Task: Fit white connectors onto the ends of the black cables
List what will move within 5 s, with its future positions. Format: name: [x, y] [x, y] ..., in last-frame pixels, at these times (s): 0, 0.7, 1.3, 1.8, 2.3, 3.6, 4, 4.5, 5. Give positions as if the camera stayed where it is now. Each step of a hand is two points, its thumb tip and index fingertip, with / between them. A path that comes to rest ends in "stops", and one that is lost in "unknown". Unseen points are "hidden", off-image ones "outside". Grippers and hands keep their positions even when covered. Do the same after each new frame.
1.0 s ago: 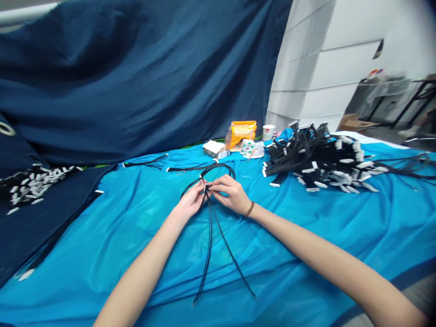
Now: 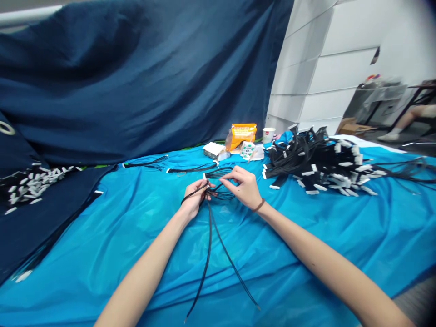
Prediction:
left hand: [211, 183]/[212, 184] [211, 182]/[214, 185] [217, 186]/[219, 191] [215, 186]/[216, 186] [212, 187]/[212, 185] [211, 181]/[214, 184] stops
right hand: [221, 179]/[222, 182] [221, 180]/[221, 183] [218, 188]/[217, 188] [218, 188]/[213, 184] [211, 203]/[207, 202] [219, 184]/[219, 189] stops

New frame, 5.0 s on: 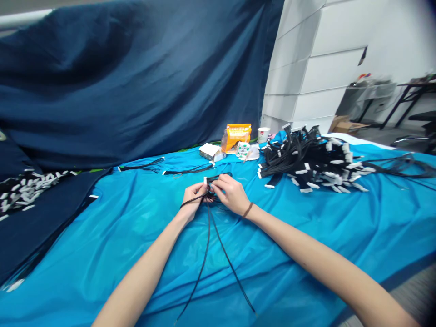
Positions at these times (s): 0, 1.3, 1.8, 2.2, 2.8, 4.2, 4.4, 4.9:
left hand: [209, 185]/[212, 187] [201, 188]/[202, 185] [202, 189]/[203, 186] [202, 188]/[204, 186] [206, 183]/[209, 186] [209, 185]/[213, 189] stops
right hand: [213, 187]/[212, 190] [207, 202]/[206, 203] [207, 202]/[206, 203] [217, 180]/[213, 181] [215, 185]/[215, 187] [214, 187]/[215, 189] stops

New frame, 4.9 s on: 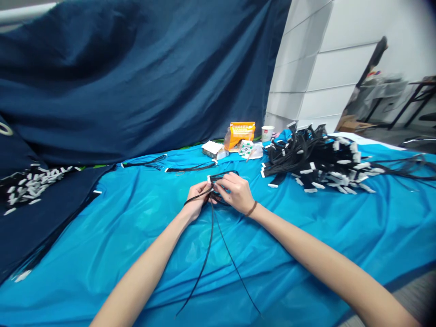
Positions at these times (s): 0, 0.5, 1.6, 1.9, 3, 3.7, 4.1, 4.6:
left hand: [213, 184]/[217, 188] [210, 188]/[210, 184] [205, 181]/[207, 184] [206, 179]/[209, 183] [207, 179]/[210, 184] [208, 180]/[211, 184] [209, 180]/[211, 184] [211, 182]/[214, 186]
right hand: [216, 185]/[216, 188] [211, 202]/[206, 203] [230, 167]/[229, 167] [216, 182]/[218, 187] [217, 182]/[219, 187] [218, 182]/[220, 187] [217, 183]/[220, 188] [215, 184]/[216, 189]

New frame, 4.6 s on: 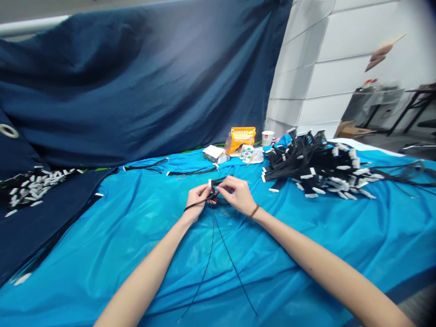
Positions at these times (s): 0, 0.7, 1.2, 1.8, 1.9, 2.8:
black cable bundle with white connector: [213, 194] [205, 190] [204, 189] [205, 189] [206, 190] [210, 192]
left hand: [213, 186]/[216, 190] [204, 184]/[203, 184] [199, 183]/[199, 182] [202, 183]/[201, 183] [204, 184]/[204, 184] [207, 183]/[212, 188]
right hand: [217, 188]/[218, 193] [214, 200]/[207, 199] [210, 209]/[204, 207] [225, 178]/[219, 178] [236, 167]/[230, 166] [221, 185]/[219, 187]

